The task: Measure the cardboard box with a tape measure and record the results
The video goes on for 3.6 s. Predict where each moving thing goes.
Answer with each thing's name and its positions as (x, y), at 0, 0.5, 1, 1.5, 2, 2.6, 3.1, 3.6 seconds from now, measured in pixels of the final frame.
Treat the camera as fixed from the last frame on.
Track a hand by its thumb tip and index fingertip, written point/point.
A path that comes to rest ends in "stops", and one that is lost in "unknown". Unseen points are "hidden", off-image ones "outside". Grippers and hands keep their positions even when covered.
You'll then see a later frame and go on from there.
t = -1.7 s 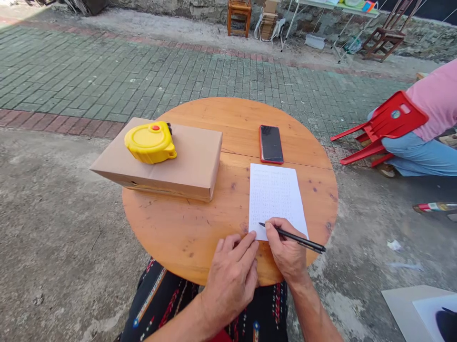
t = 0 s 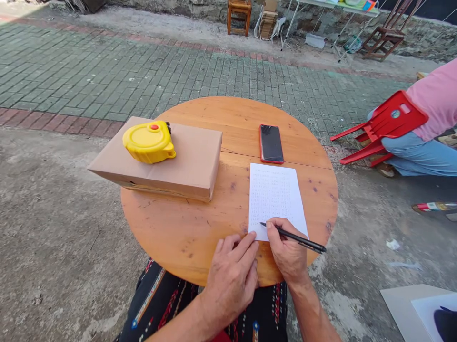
black pen: (293, 237) (294, 238) (303, 245) (282, 225) (283, 224) (283, 224) (283, 224) hidden
left hand: (250, 260)/(260, 244) (250, 260)/(260, 244) (251, 260)/(261, 244) (254, 261)/(263, 250) (257, 264)/(264, 248) (258, 269)/(265, 257) (164, 294)/(165, 277) (148, 248)/(149, 230)
right hand: (270, 223)/(267, 227) (270, 224)/(267, 229) (286, 226)/(281, 218) (299, 222)/(280, 209) (306, 279)/(305, 262) (298, 285)/(298, 268) unknown

